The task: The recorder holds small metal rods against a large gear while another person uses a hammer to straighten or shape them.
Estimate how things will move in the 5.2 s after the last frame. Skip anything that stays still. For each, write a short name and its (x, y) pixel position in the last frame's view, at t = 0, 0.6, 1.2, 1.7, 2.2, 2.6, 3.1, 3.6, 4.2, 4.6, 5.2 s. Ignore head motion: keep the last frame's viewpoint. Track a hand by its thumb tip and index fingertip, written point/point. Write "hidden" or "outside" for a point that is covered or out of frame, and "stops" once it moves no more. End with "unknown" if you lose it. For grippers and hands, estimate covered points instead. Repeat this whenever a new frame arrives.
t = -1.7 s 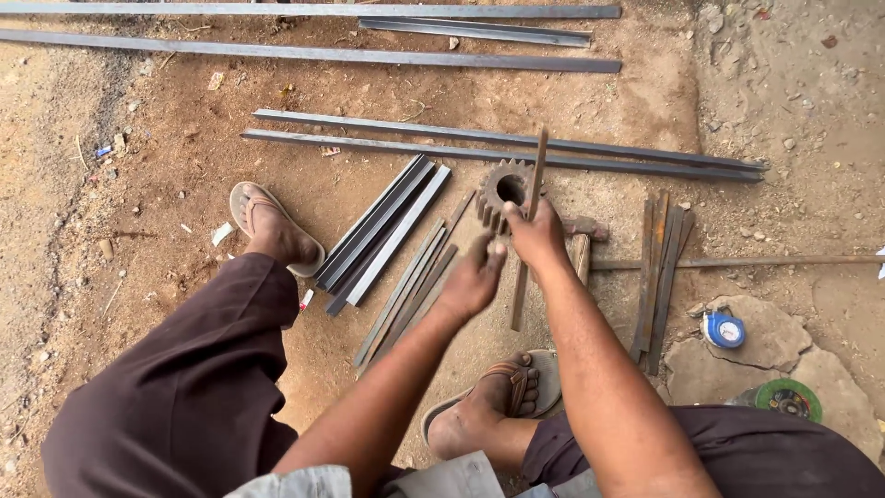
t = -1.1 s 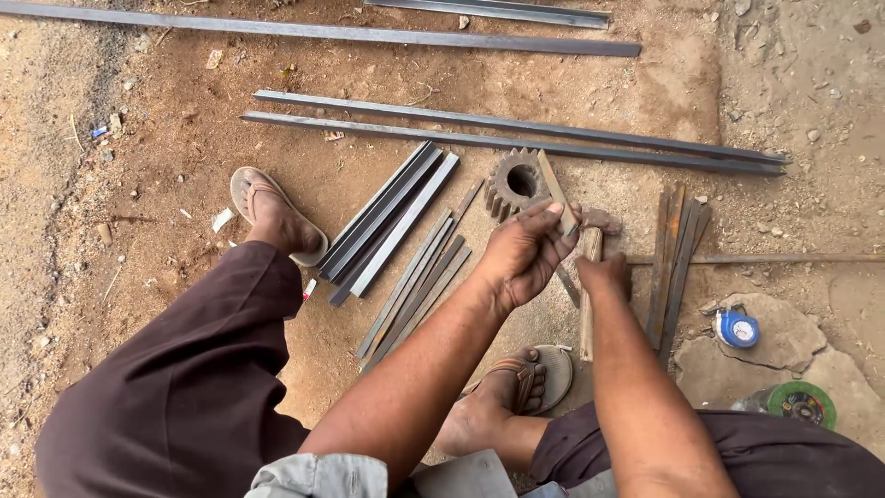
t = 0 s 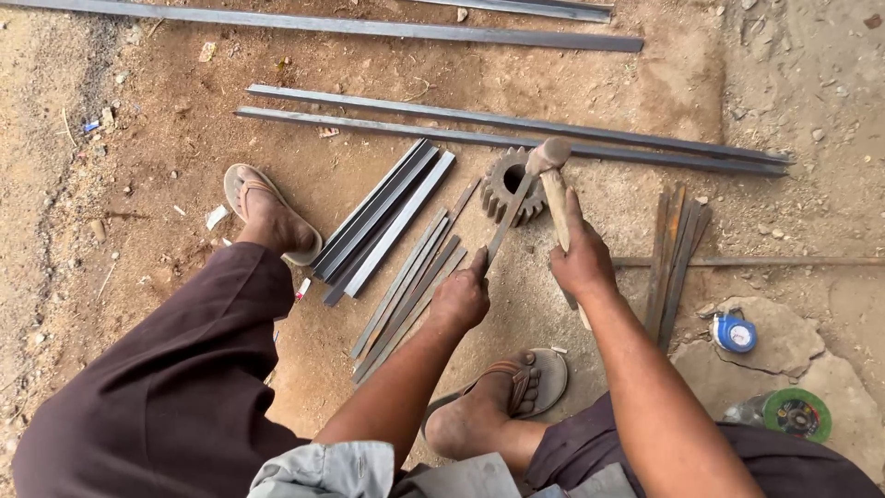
wooden-handled hammer: (559, 208) (574, 175) (582, 252) (584, 257) (584, 261) (554, 282) (554, 282) (547, 282) (551, 280) stops
short rusty flat metal strip: (506, 221) (509, 224) (527, 234) (562, 192) (570, 193) (582, 232) (671, 261) hidden hidden hidden hidden
short rusty flat metal strip: hidden hidden hidden hidden hidden hidden (418, 268) (416, 252) (533, 202) (539, 182) (539, 182)
left hand: (483, 281)/(481, 247) (478, 297)/(475, 264) (530, 281)/(523, 260) (558, 198)/(575, 187) (569, 207)/(567, 190) (582, 306)/(578, 258) (386, 306)/(382, 295) (397, 289)/(392, 287) (530, 230)/(544, 207) (538, 194)/(544, 179) (554, 204)/(535, 185)
right hand: (559, 248)/(575, 186) (564, 223)/(595, 158) (575, 274)/(602, 219) (565, 283)/(594, 223) (573, 282)/(587, 226) (606, 233)/(579, 242) (615, 271)/(622, 273) (525, 303)/(555, 290) (528, 301)/(547, 289) (534, 300)/(550, 289) (540, 299)/(540, 295)

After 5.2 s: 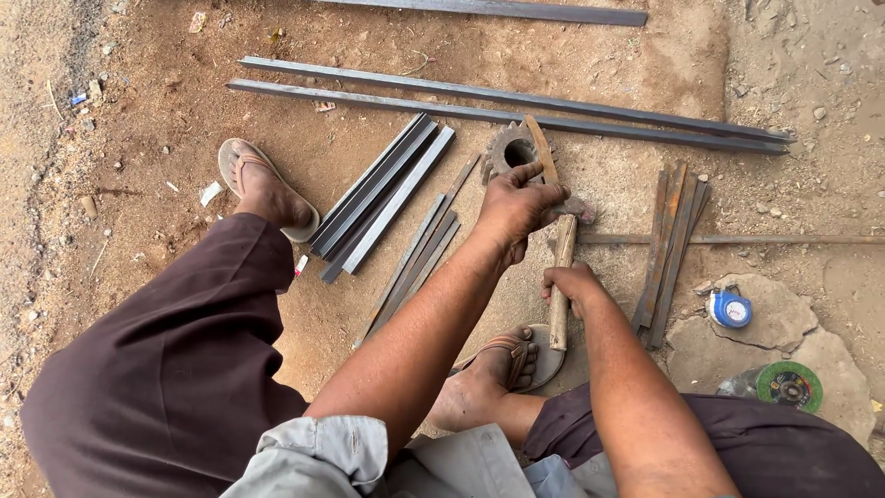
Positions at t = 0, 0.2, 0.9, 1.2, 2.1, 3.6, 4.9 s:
wooden-handled hammer: (563, 257) (564, 256) (696, 81) (599, 129) (607, 129) (580, 201) (578, 180)
short rusty flat metal strip: (546, 162) (548, 160) (521, 157) (532, 156) (532, 172) (565, 157) (502, 195)
left hand: (561, 183)/(542, 164) (563, 183)/(543, 160) (502, 203)/(498, 215) (509, 203)/(502, 213) (506, 224)/(497, 236) (534, 139)/(583, 166) (478, 241)/(485, 256)
right hand: (547, 282)/(547, 279) (548, 282)/(553, 275) (650, 140)/(685, 114) (581, 167)/(617, 138) (590, 189)/(610, 158) (556, 226)/(577, 196) (565, 220)/(582, 204)

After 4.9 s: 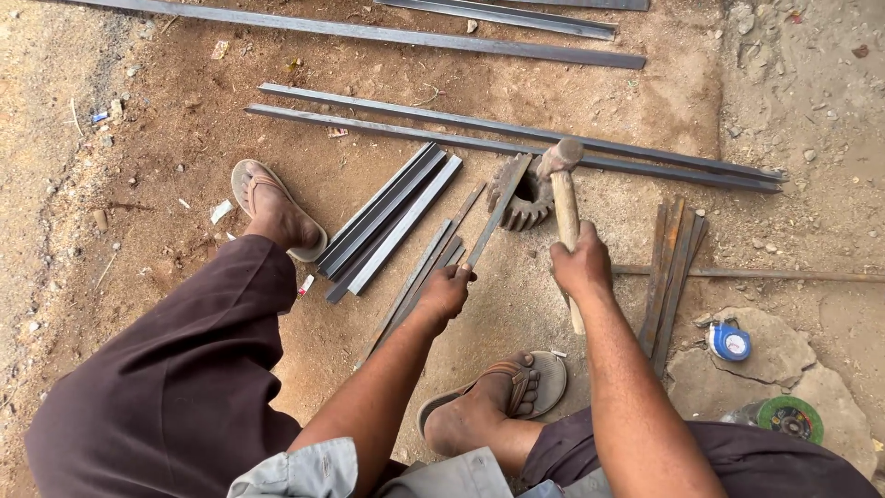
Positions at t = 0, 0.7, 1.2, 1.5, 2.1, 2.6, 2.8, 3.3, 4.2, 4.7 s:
wooden-handled hammer: (567, 214) (564, 162) (590, 143) (557, 194) (572, 169) (582, 243) (580, 255) (580, 255) (570, 252) (636, 162)
short rusty flat metal strip: (495, 221) (493, 219) (493, 218) (489, 222) (489, 216) (523, 239) (529, 234) (527, 217) (558, 202) (518, 195)
left hand: (470, 266)/(476, 282) (461, 269)/(467, 287) (459, 268)/(462, 284) (459, 266)/(458, 279) (449, 279)/(449, 272) (517, 268)/(521, 278) (523, 227)/(544, 248) (518, 261)/(526, 255) (540, 203)/(563, 217) (470, 249)/(491, 216)
right hand: (555, 250)/(573, 234) (550, 205)/(567, 189) (569, 192)/(592, 176) (543, 230)/(565, 205) (561, 204)/(593, 175) (551, 250)/(580, 229) (517, 225)/(528, 199) (522, 222)/(526, 212) (543, 272)/(579, 242) (603, 197)/(619, 187)

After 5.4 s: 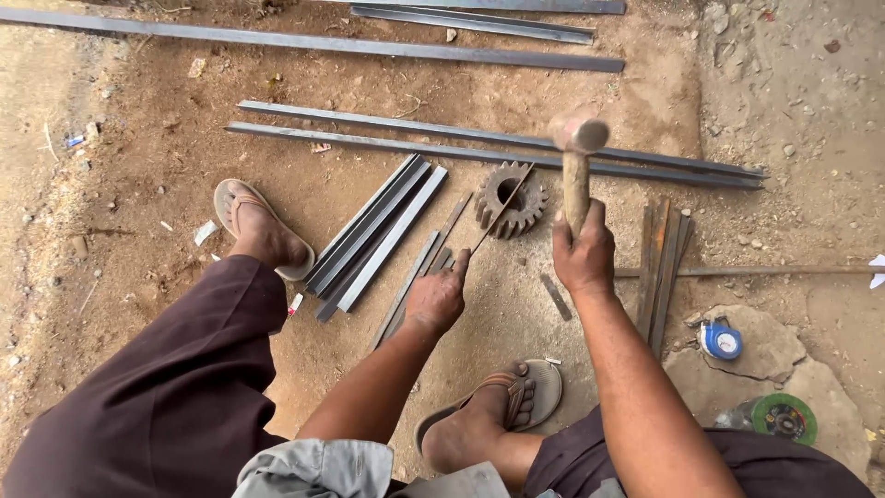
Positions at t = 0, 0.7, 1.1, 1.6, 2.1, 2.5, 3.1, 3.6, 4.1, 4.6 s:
wooden-handled hammer: (575, 194) (558, 197) (558, 231) (560, 229) (561, 230) (562, 234) (539, 206) (547, 209) (552, 217) (568, 186)
short rusty flat metal strip: (496, 217) (496, 223) (503, 238) (546, 197) (540, 192) (506, 231) (509, 200) (499, 228) stops
left hand: (447, 281)/(463, 248) (449, 287)/(463, 255) (499, 273)/(496, 263) (518, 182)/(563, 191) (533, 203)/(556, 198) (499, 258)/(496, 256) (488, 244)/(485, 237) (472, 281)/(469, 272) (468, 297)/(463, 286) (467, 284)/(473, 299)
right hand: (562, 218)/(579, 206) (560, 229)/(578, 213) (548, 254)/(563, 243) (547, 240)/(544, 238) (543, 240)/(561, 237) (550, 245)/(562, 248) (540, 224)/(550, 234) (549, 222)/(554, 233) (554, 224)/(558, 235) (560, 206)/(566, 214)

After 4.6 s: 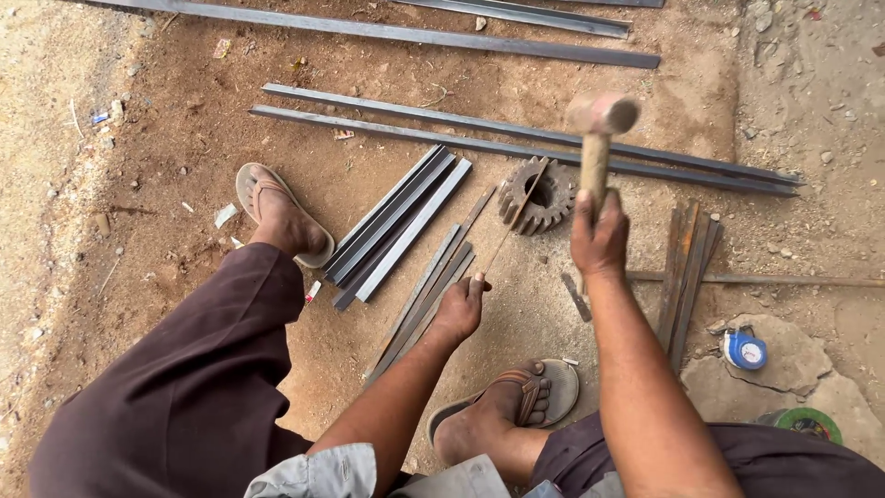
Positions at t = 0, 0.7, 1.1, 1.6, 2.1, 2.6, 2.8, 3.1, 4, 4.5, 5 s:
wooden-handled hammer: (593, 173) (577, 200) (573, 205) (574, 197) (571, 197) (572, 199) (573, 197) (570, 206) (576, 202) (564, 233) (554, 259)
short rusty flat metal strip: (513, 224) (516, 221) (548, 243) (638, 214) (618, 204) (606, 201) (622, 206) (575, 238) (539, 186) (590, 217) (704, 277)
left hand: (481, 274)/(486, 290) (480, 273)/(477, 287) (524, 278)/(526, 282) (563, 208)/(588, 191) (572, 198)/(579, 189) (573, 200)/(575, 189) (570, 194)/(579, 193) (545, 252)/(551, 253) (502, 248)/(497, 249) (546, 288)/(550, 266) (420, 290)/(417, 280)
right hand: (579, 197)/(584, 206) (565, 214)/(566, 226) (567, 213)/(569, 227) (568, 210)/(554, 221) (571, 205)/(557, 212) (577, 198)/(562, 205) (573, 206)/(560, 210) (564, 213)/(579, 220) (564, 216)/(563, 233) (574, 226)/(562, 244) (670, 277)/(676, 273)

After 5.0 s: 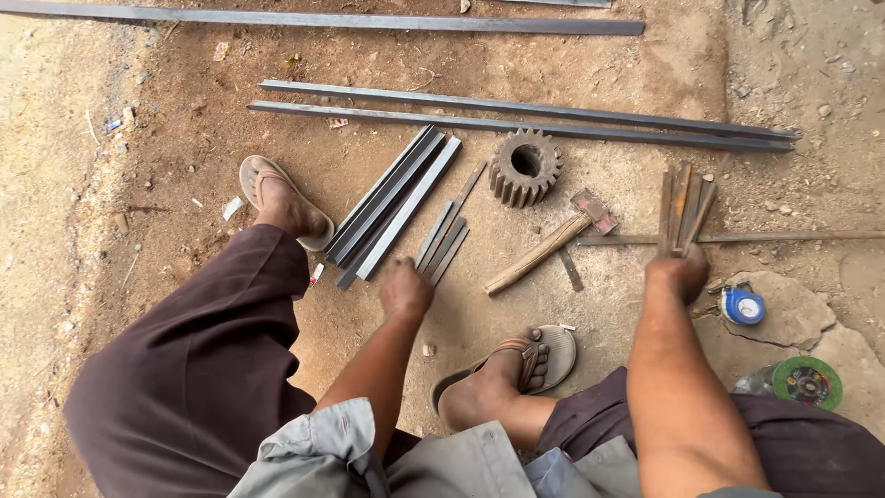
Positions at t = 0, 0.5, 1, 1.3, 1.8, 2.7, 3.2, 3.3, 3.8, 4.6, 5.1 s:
wooden-handled hammer: (553, 241) (549, 235) (552, 240) (554, 239) (563, 240) (624, 154) (575, 162) (598, 136) (577, 148) (617, 97) (586, 144)
short dark flat metal strip: hidden (418, 254) (449, 213) (504, 214) (559, 168) (520, 170) (523, 173) (516, 181) (514, 189) stops
left hand: (419, 278)/(417, 268) (387, 300)/(387, 291) (424, 256)/(424, 258) (493, 240)/(497, 237) (556, 192)/(568, 166) (482, 251)/(497, 205) (485, 253)/(498, 209) (481, 258)/(493, 216) (476, 277)/(486, 237) (492, 273)/(488, 239) (480, 274)/(486, 234)
right hand: (670, 252)/(676, 247) (539, 247)/(564, 247) (526, 250)/(554, 253) (527, 249)/(559, 251) (528, 228)/(556, 226) (596, 191)/(630, 127) (565, 209)/(595, 150) (576, 179)/(621, 119) (566, 196)/(599, 135) (588, 161)/(634, 105) (570, 188)/(606, 134)

